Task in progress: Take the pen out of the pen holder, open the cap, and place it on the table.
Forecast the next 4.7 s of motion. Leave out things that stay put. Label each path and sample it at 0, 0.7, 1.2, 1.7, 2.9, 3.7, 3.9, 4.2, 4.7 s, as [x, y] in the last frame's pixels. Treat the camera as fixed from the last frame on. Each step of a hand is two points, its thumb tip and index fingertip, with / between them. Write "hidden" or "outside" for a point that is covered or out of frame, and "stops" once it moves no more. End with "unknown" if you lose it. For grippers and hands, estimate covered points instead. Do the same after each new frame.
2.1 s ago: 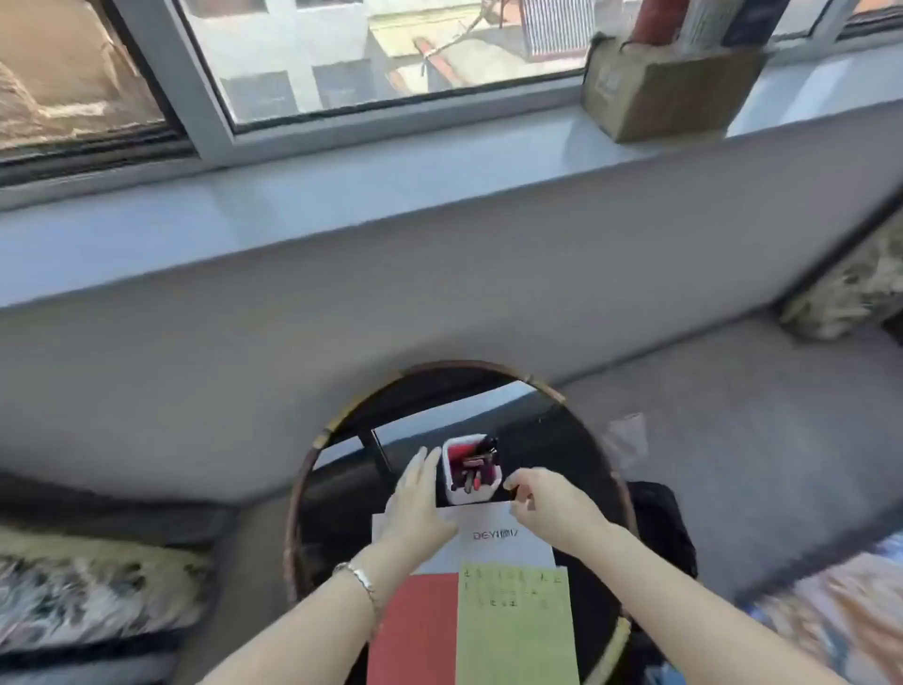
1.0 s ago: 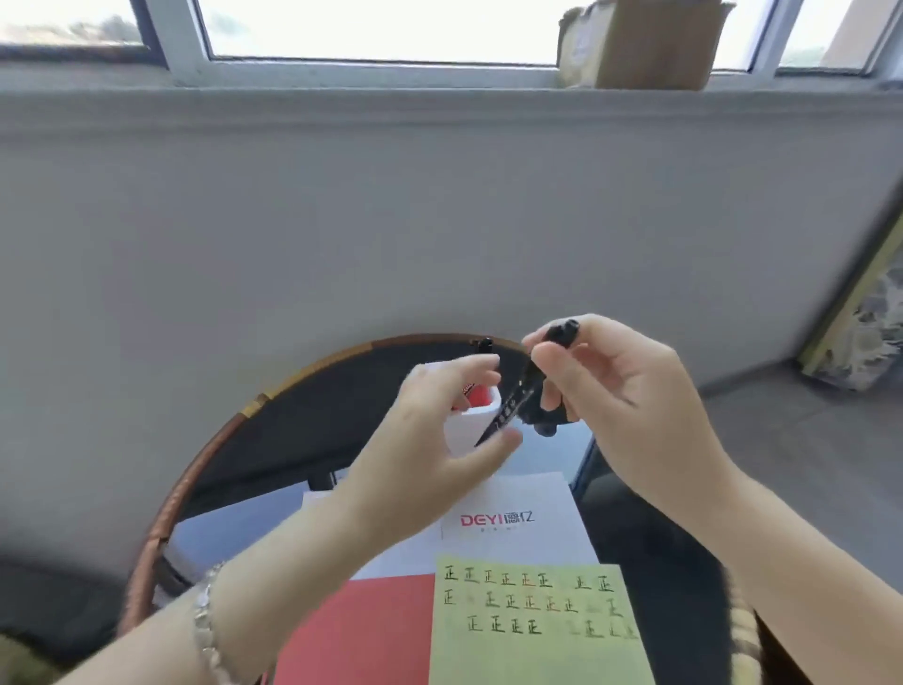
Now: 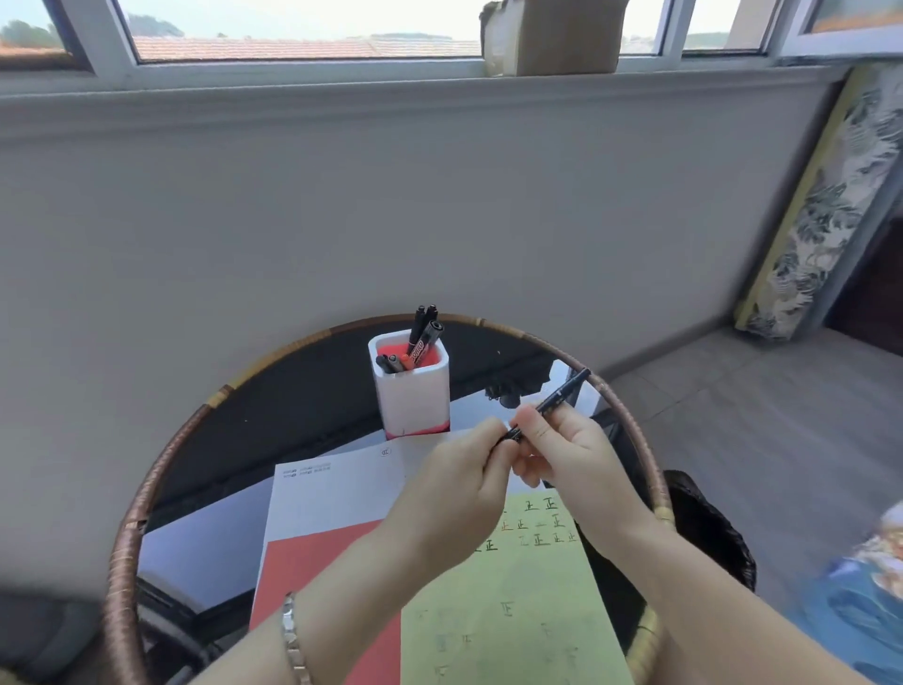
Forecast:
black marker pen: [542, 408] [625, 430] [624, 447] hidden hidden [605, 432] stops
red marker pen: [408, 363] [408, 363] [408, 363] [408, 363] [503, 393] [541, 435] [553, 407] [573, 434] [580, 443]
black pen cap: [469, 423] [521, 443] hidden hidden hidden hidden hidden hidden hidden
left hand: [514, 434]/[515, 469] [530, 444]/[529, 447] [612, 429]/[598, 434] [447, 416]/[456, 414] [481, 422]/[469, 443] [526, 460]/[531, 476] [482, 449]/[493, 456] [442, 462]/[458, 436] [563, 435]/[553, 434]
right hand: [517, 403]/[511, 435] [605, 419]/[621, 418] [631, 420]/[623, 419] [501, 389]/[493, 378] [476, 382]/[484, 405] [520, 429]/[525, 451] [557, 385]/[546, 405] [551, 409]/[562, 383] [579, 419]/[573, 423]

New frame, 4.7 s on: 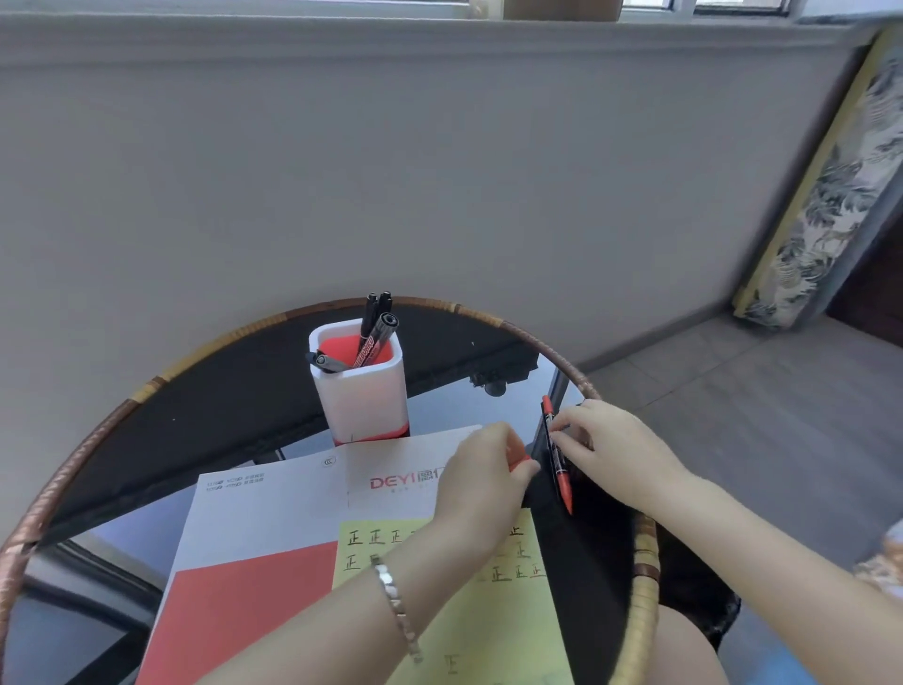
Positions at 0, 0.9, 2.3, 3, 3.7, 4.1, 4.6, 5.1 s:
red marker pen: [556, 453] [510, 487] stops
thick whiteboard marker: [377, 340] [363, 347] [394, 481] [467, 445] [507, 440] [468, 453] stops
black marker pen: [368, 318] [368, 318] [368, 318] [368, 318] [368, 318] [368, 318] [372, 340] [369, 413]
thick black marker cap: hidden hidden hidden [356, 519] [482, 456] [490, 457] stops
left hand: [535, 447]/[524, 445] [292, 448]/[303, 430] [439, 502]/[447, 523] [378, 513]/[379, 460] [486, 449]/[478, 451] [462, 446]/[455, 424] [294, 450]/[318, 430] [400, 415]/[411, 383]
right hand: [555, 426]/[548, 430] [371, 323]/[403, 311] [422, 451]/[421, 506] [467, 411]/[492, 376] [518, 429]/[512, 415] [493, 396]/[484, 384] [381, 333]/[379, 335] [377, 399]/[370, 398]

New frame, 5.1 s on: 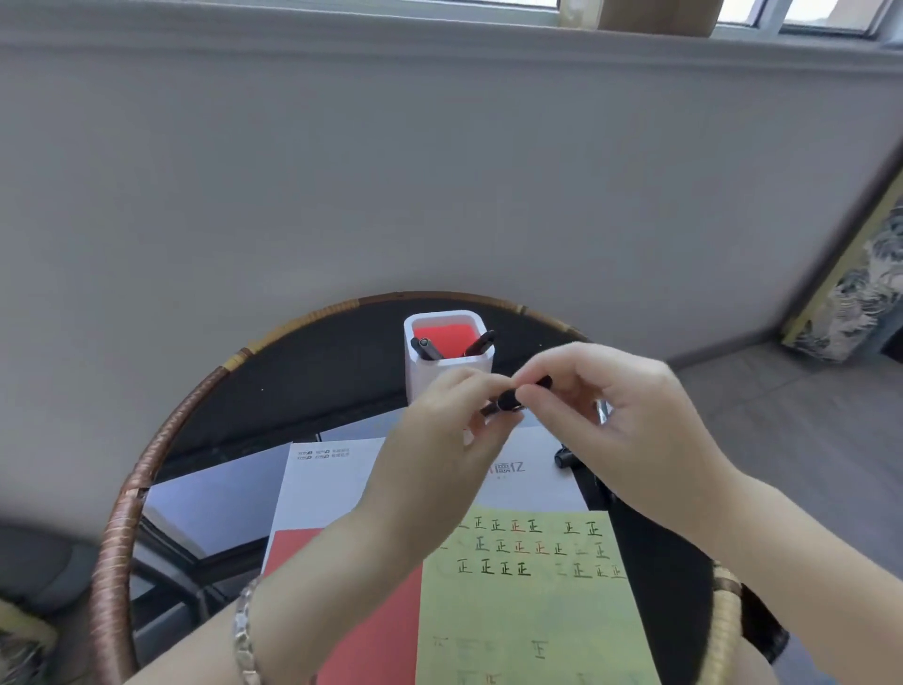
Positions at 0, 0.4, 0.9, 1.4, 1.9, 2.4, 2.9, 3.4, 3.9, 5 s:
black marker pen: [514, 398] [484, 409] [548, 446] [567, 441] [588, 423] [554, 452] [552, 465] stops
black marker pen: [480, 343] [480, 343] [480, 343] [480, 343] [480, 343] [480, 343] [480, 343] [477, 340] [477, 406] [507, 453]
black pen cap: hidden [443, 394] [496, 479] [483, 475] [472, 471] [462, 468] [535, 462] [513, 470] stops
left hand: [518, 405]/[530, 375] [493, 406]/[496, 405] [504, 472]/[528, 494] [518, 471]/[526, 510] [438, 478]/[473, 462] [470, 464]/[476, 459] [544, 450]/[528, 433] [417, 424]/[422, 405] [497, 421]/[513, 403] [487, 484]/[490, 505]
right hand: [520, 387]/[508, 385] [530, 420]/[496, 450] [518, 448]/[515, 450] [519, 448]/[518, 473] [565, 406]/[555, 419] [532, 421]/[530, 424] [544, 395]/[536, 387] [480, 330]/[477, 329] [476, 414]/[469, 396] [485, 463]/[468, 472]

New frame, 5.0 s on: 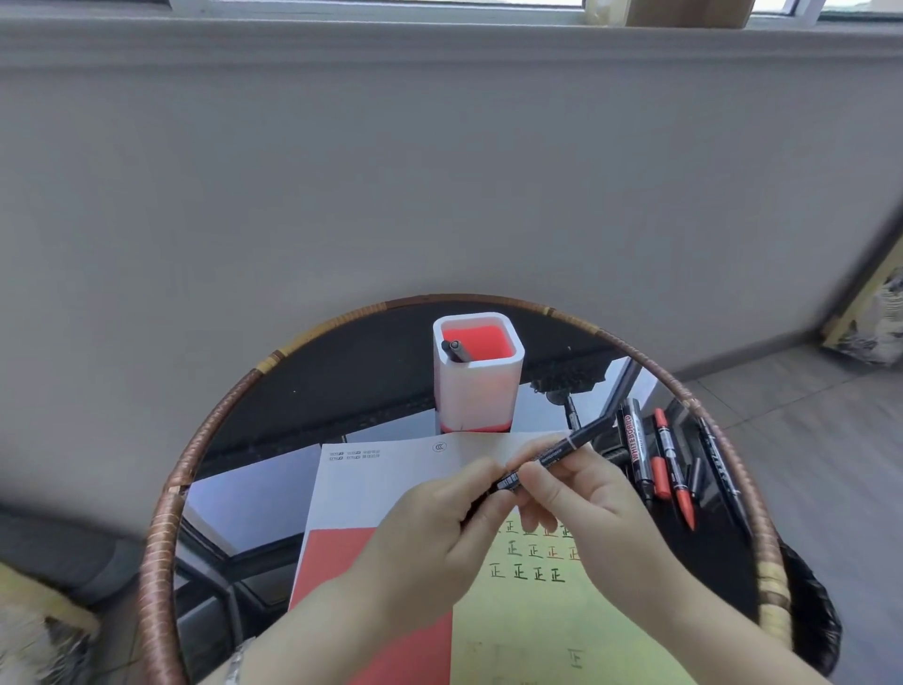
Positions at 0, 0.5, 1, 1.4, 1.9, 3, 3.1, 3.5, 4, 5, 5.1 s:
black marker pen: [547, 456] [595, 422] [539, 456] [560, 445] [551, 426] stops
gray pen: [457, 352] [457, 352] [457, 352] [457, 352] [457, 352] [553, 441] [569, 437] [547, 501] [585, 444] [517, 452] [508, 448]
black pen cap: [483, 500] [406, 467] [445, 486] [538, 457] [539, 471] stops
left hand: [523, 488]/[525, 510] [410, 462]/[422, 440] [458, 472]/[466, 475] [546, 449]/[525, 444] [456, 436]/[464, 439] [512, 471]/[509, 472] [537, 489]/[523, 462] [493, 480]/[506, 456] [519, 474]/[539, 479] [430, 463]/[431, 462] [434, 461]/[434, 466]
right hand: [520, 467]/[502, 475] [575, 394]/[585, 371] [524, 443]/[518, 427] [564, 423]/[548, 414] [467, 354]/[459, 329] [540, 436]/[520, 434] [538, 433]/[520, 459] [529, 512]/[522, 522] [530, 444]/[511, 470] [505, 426]/[511, 429] [508, 434]/[508, 439]

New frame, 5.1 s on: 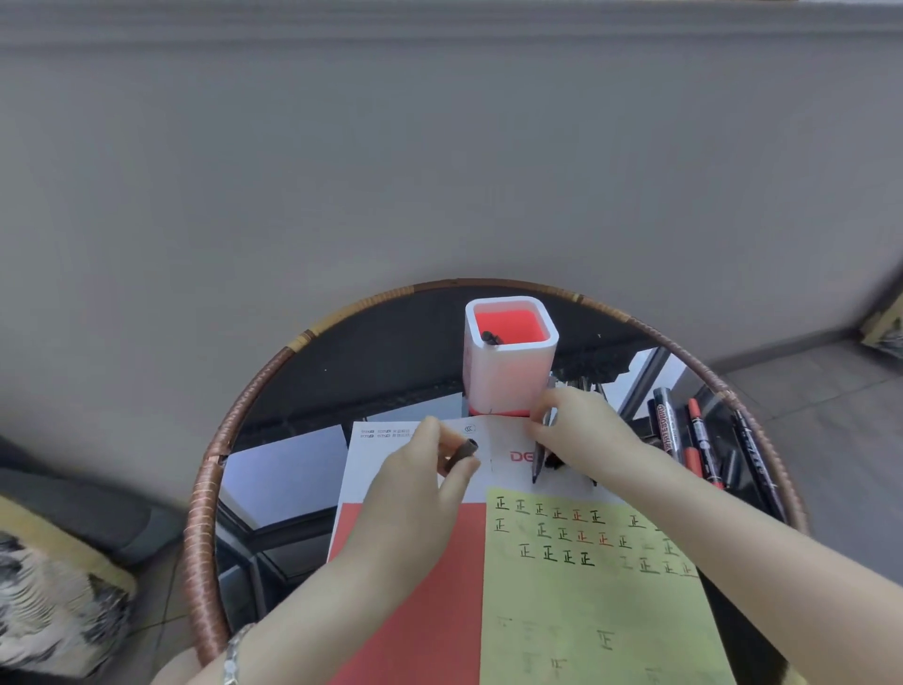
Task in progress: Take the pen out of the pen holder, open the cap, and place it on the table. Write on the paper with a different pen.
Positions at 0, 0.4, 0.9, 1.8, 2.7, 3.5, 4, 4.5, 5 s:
black marker pen: [491, 339] [491, 339] [491, 339] [508, 420] [649, 490] [701, 513] [585, 635] [630, 643] [654, 631]
gray pen cap: [461, 453] [532, 440] [539, 450] stops
black pen cap: hidden hidden hidden hidden hidden [448, 463] [430, 464] stops
yellow paper sheet: [598, 602] [598, 602] [598, 602] [598, 602] [598, 602] [598, 602] [597, 628] [601, 626] [623, 631]
left hand: [467, 441]/[467, 446] [532, 432]/[519, 425] [436, 429]/[447, 408] [535, 411]/[544, 408] [613, 514]/[615, 542] [439, 481]/[455, 464] [528, 619]/[501, 535] [473, 651]/[528, 596] [528, 676]/[535, 629]
right hand: [537, 418]/[537, 424] [578, 398]/[566, 402] [501, 343]/[501, 323] [526, 449]/[511, 408] [587, 448]/[614, 514] [664, 466]/[654, 509] outside/[528, 608] outside/[567, 633] [599, 658]/[584, 611]

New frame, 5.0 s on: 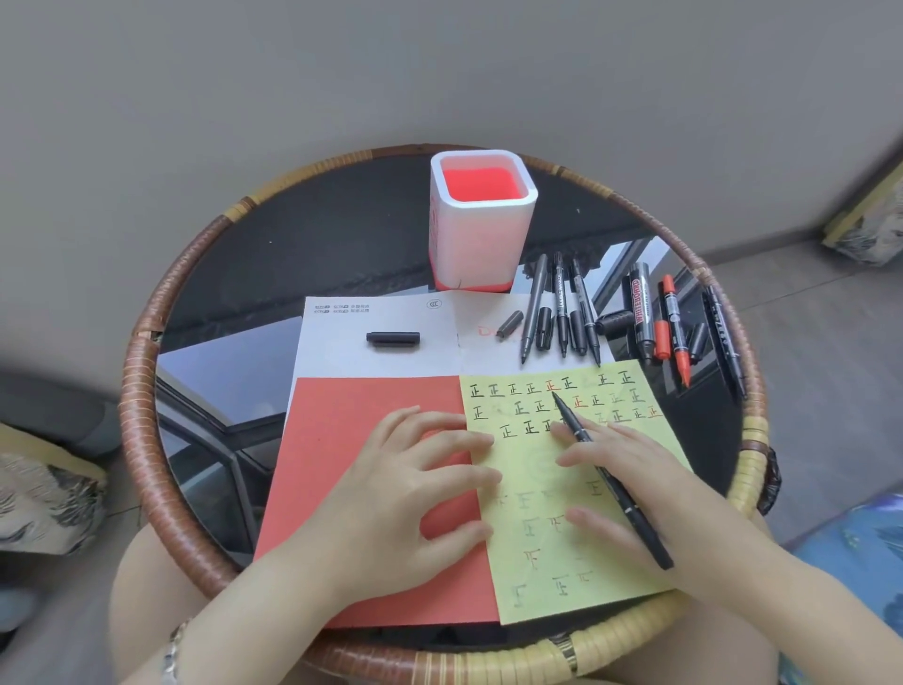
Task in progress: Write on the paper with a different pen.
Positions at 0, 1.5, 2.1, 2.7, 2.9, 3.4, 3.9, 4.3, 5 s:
black marker pen: [612, 480] [583, 412] [583, 411] [583, 412] [584, 413] [621, 414] [530, 331] [428, 283] [430, 334]
right hand: [560, 503]/[548, 466] [496, 402]/[513, 445] [498, 409]/[522, 451] [497, 408]/[521, 449] [497, 412]/[523, 454] [520, 378]/[539, 424] [503, 347]/[495, 338] [449, 301]/[429, 306] [534, 285]/[562, 313]

